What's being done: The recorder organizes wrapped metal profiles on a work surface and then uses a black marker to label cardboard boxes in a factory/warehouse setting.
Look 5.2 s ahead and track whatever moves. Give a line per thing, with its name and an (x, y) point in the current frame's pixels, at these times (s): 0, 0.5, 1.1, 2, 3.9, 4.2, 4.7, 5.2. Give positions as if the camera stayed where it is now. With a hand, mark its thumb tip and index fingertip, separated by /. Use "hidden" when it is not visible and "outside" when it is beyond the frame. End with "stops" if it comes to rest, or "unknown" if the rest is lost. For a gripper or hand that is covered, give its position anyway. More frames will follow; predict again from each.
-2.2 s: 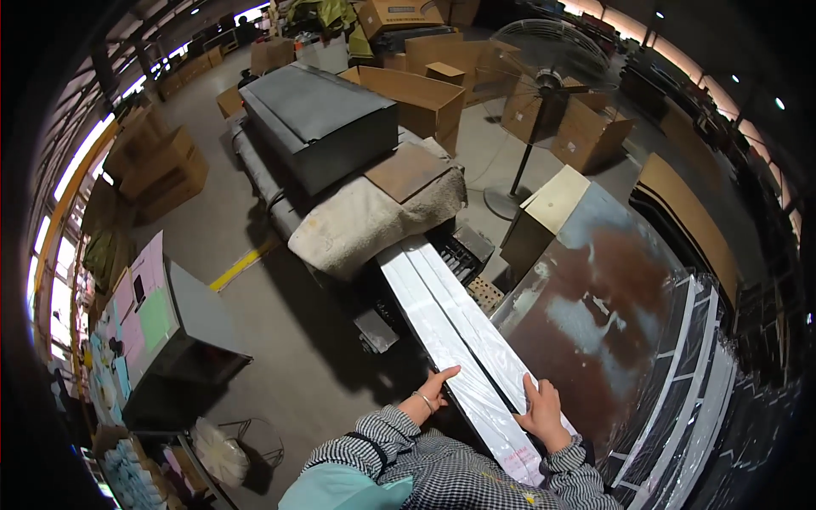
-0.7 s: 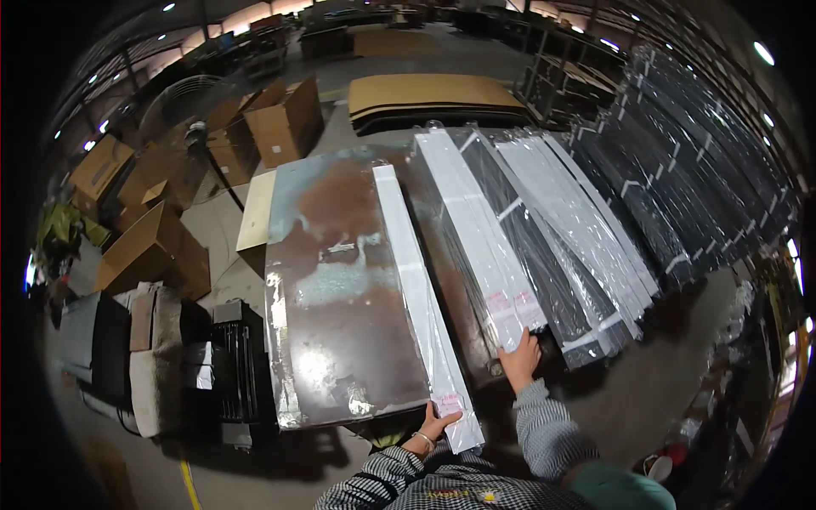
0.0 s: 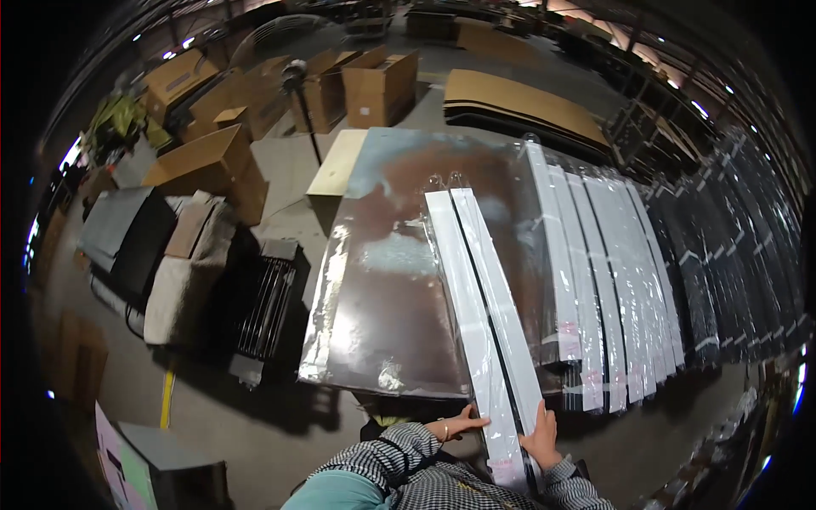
long white plastic-wrapped profile bundle: (473, 329) (327, 361) (272, 349) (257, 304) hidden hidden hidden hidden
long white plastic-wrapped profile bundle: (502, 319) (353, 330) (297, 319) (271, 281) hidden hidden hidden hidden
long white plastic-wrapped profile bundle: (551, 242) (551, 242) (551, 242) (554, 240) (312, 368) (300, 362) (272, 311) (278, 303)
long white plastic-wrapped profile bundle: hidden hidden hidden hidden (323, 338) (307, 331) (287, 284) (288, 275)
long white plastic-wrapped profile bundle: hidden hidden hidden hidden hidden hidden (569, 256) (609, 290)
left hand: (492, 422)/(473, 407) (395, 402)/(380, 402) (299, 360)/(310, 364) (361, 386)/(372, 391) (345, 383)/(349, 382) (312, 366)/(320, 366) (257, 328)/(270, 335) (428, 398)/(434, 399)
right hand: (518, 437)/(544, 402) (465, 423)/(457, 378) (358, 367)/(336, 329) (549, 356)/(566, 341) (440, 399)/(421, 355) (398, 379)/(378, 337) (330, 321)/(331, 291) (599, 404)/(626, 385)

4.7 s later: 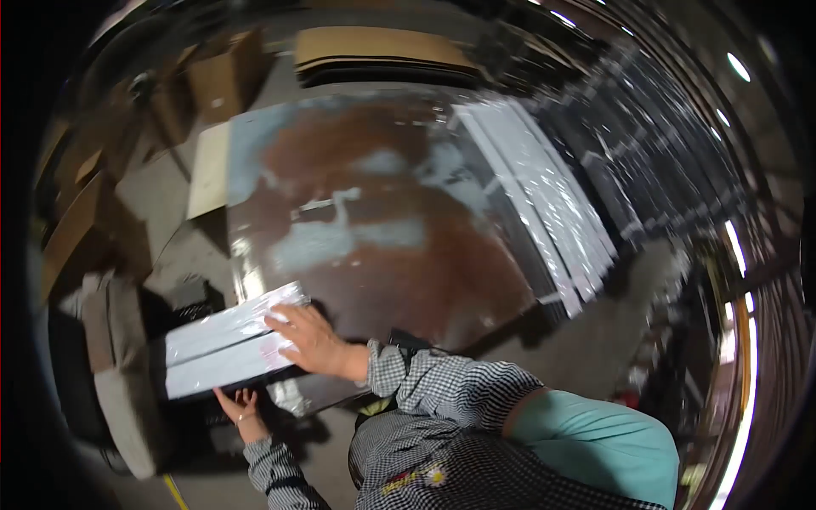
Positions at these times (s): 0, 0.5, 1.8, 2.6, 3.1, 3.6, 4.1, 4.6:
long white plastic-wrapped profile bundle: (516, 198) (543, 213) (632, 236) (617, 233) (622, 235) (613, 257) (559, 254) (562, 267)
long white plastic-wrapped profile bundle: hidden hidden hidden hidden hidden (569, 209) (548, 207) (547, 243)
left hand: (215, 383)/(229, 382) (411, 372)/(415, 370) (549, 248)/(578, 243) (552, 250)/(579, 246) (551, 250)/(582, 246) (510, 337)/(523, 333) (529, 344)/(501, 334) (542, 368)/(514, 356)
right hand: (295, 349)/(281, 317) (562, 316)/(580, 292) (611, 300)/(640, 258) (623, 298)/(621, 284) (615, 310)/(615, 299) (583, 292)/(596, 280) (563, 300)/(582, 286) (566, 356)/(585, 329)

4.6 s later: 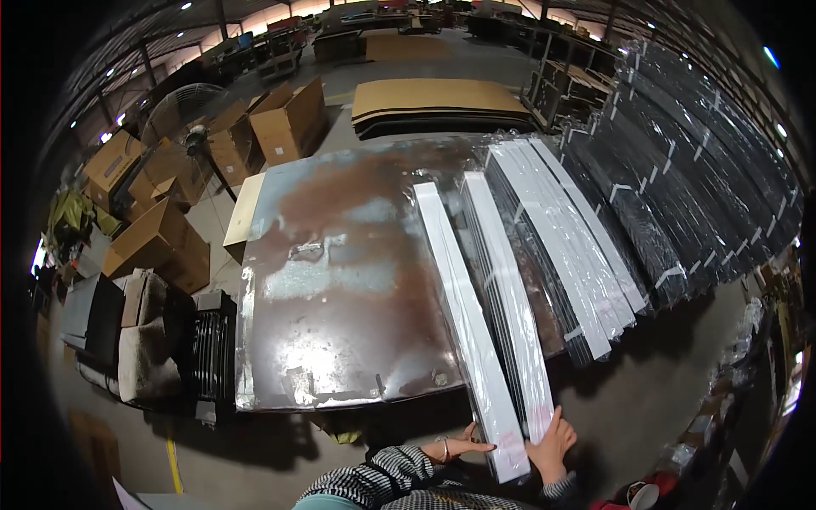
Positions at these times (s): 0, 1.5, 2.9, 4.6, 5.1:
long white plastic-wrapped profile bundle: (464, 319) (153, 382) (211, 336) hidden hidden
long white plastic-wrapped profile bundle: (509, 291) (208, 362) (214, 315) hidden hidden
long white plastic-wrapped profile bundle: hidden hidden (536, 252) (268, 407) (235, 402)
long white plastic-wrapped profile bundle: hidden hidden (567, 235) (272, 384) (215, 370)
left hand: (491, 439)/(476, 419) (236, 393)/(251, 399) (485, 351)/(487, 354) (308, 441)/(305, 436) (232, 407)/(244, 413)
right hand: (530, 431)/(558, 401) (276, 382)/(253, 349) (592, 334)/(609, 324) (381, 462)/(355, 429) (273, 404)/(245, 378)

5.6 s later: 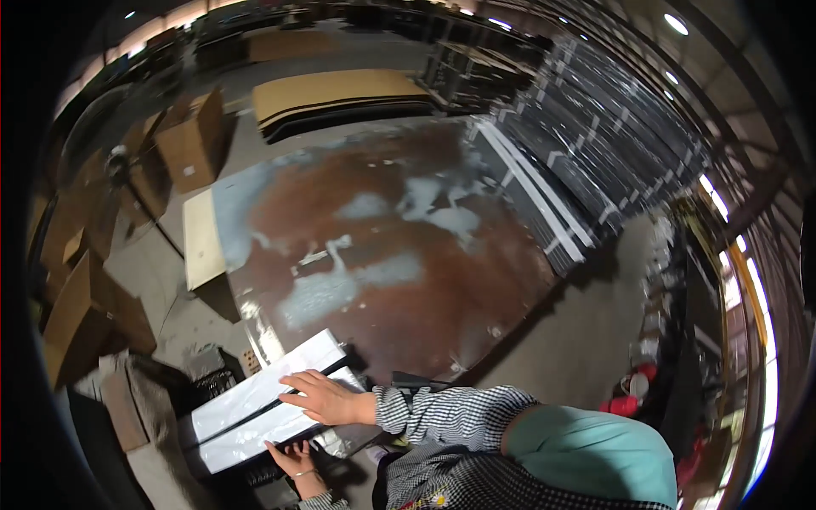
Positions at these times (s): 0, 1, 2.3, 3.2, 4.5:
long white plastic-wrapped profile bundle: (529, 191) (529, 191) (392, 405) outside outside
long white plastic-wrapped profile bundle: (546, 186) (537, 193) (412, 364) (483, 503) outside
left hand: (263, 443)/(271, 439) (530, 278)/(525, 281) (430, 444)/(432, 430) outside/(425, 500) outside
right hand: (308, 411)/(284, 396) (557, 251)/(566, 235) (501, 423)/(500, 403) outside outside

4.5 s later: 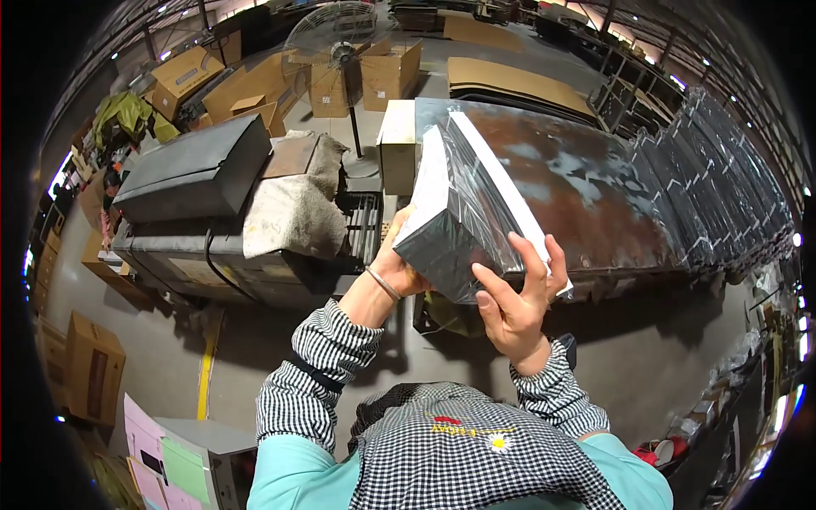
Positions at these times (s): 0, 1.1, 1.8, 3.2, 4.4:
long white plastic-wrapped profile bundle: (431, 198) (447, 203) (456, 232) (424, 169) (424, 169)
long white plastic-wrapped profile bundle: (500, 198) (477, 185) (433, 160) stops
left hand: (423, 200)/(458, 210) (426, 237)/(462, 250) (452, 297)/(470, 314) unknown
right hand: (481, 293)/(486, 272) (495, 320)/(497, 307) (484, 303)/(480, 293) (379, 331)/(370, 323) (350, 309)/(353, 305)

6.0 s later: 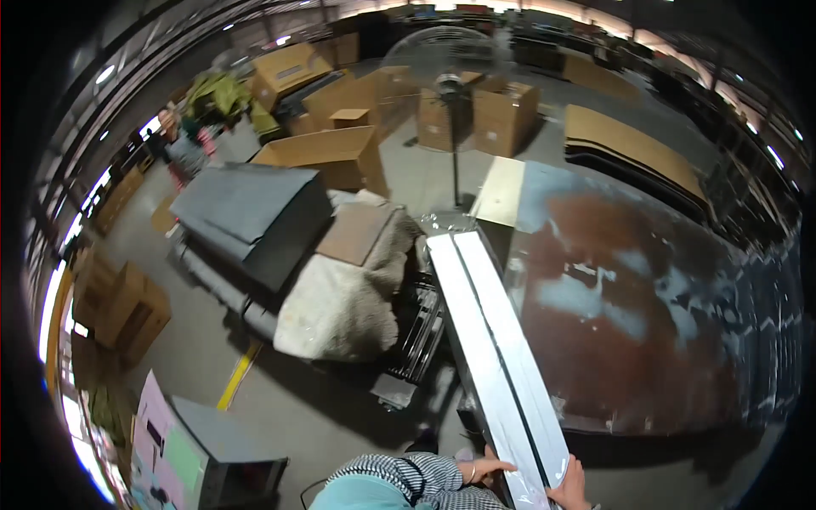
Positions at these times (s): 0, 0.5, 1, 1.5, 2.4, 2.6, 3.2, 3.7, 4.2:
long white plastic-wrapped profile bundle: (482, 360) (427, 380) (418, 342) (411, 339) hidden hidden hidden hidden hidden
long white plastic-wrapped profile bundle: (515, 351) (448, 363) (436, 318) (431, 315) hidden hidden hidden hidden hidden
left hand: (517, 462)/(499, 450) (481, 417)/(484, 422) (435, 361)/(430, 365) (374, 401)/(383, 399) (388, 456)/(396, 452) (370, 476)/(378, 472) (408, 472)/(415, 468) (590, 501)/(593, 503) (656, 437)/(658, 440)
right hand: (550, 482)/(567, 457) (534, 420)/(531, 394) (483, 340)/(478, 318) (444, 424)/(436, 410) (466, 478)/(464, 464) (442, 494)/(439, 479) outside/(485, 509) outside (727, 464)/(737, 455)

